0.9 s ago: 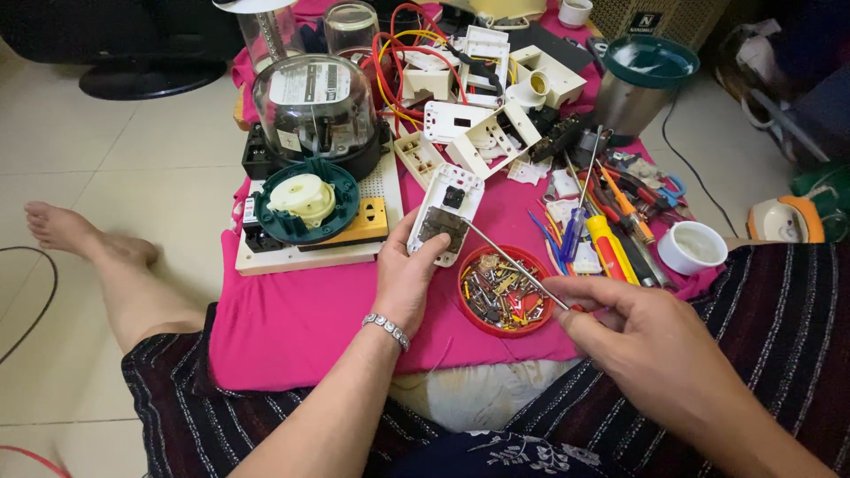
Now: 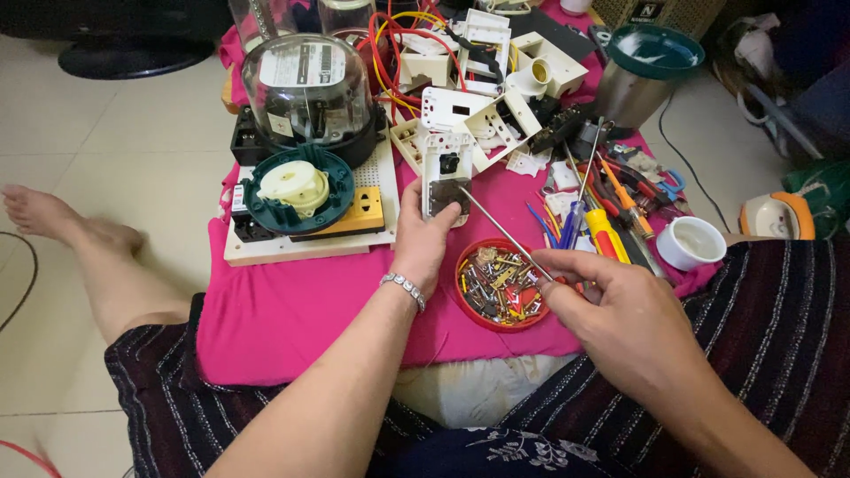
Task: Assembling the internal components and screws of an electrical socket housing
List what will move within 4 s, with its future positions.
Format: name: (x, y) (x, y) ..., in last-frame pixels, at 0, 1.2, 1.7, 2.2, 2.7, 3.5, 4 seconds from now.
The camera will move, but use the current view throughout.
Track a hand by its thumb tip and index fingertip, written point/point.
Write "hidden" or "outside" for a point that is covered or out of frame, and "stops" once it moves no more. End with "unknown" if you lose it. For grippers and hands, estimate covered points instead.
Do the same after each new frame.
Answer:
white socket plate with dark modules: (446, 181) (455, 184) (457, 183) stops
right hand: (551, 293)/(541, 271) (565, 272)/(531, 258) (563, 283)/(541, 267) (575, 264)/(556, 276) (570, 263)/(543, 266) (545, 293)/(548, 284) (547, 290)/(545, 283)

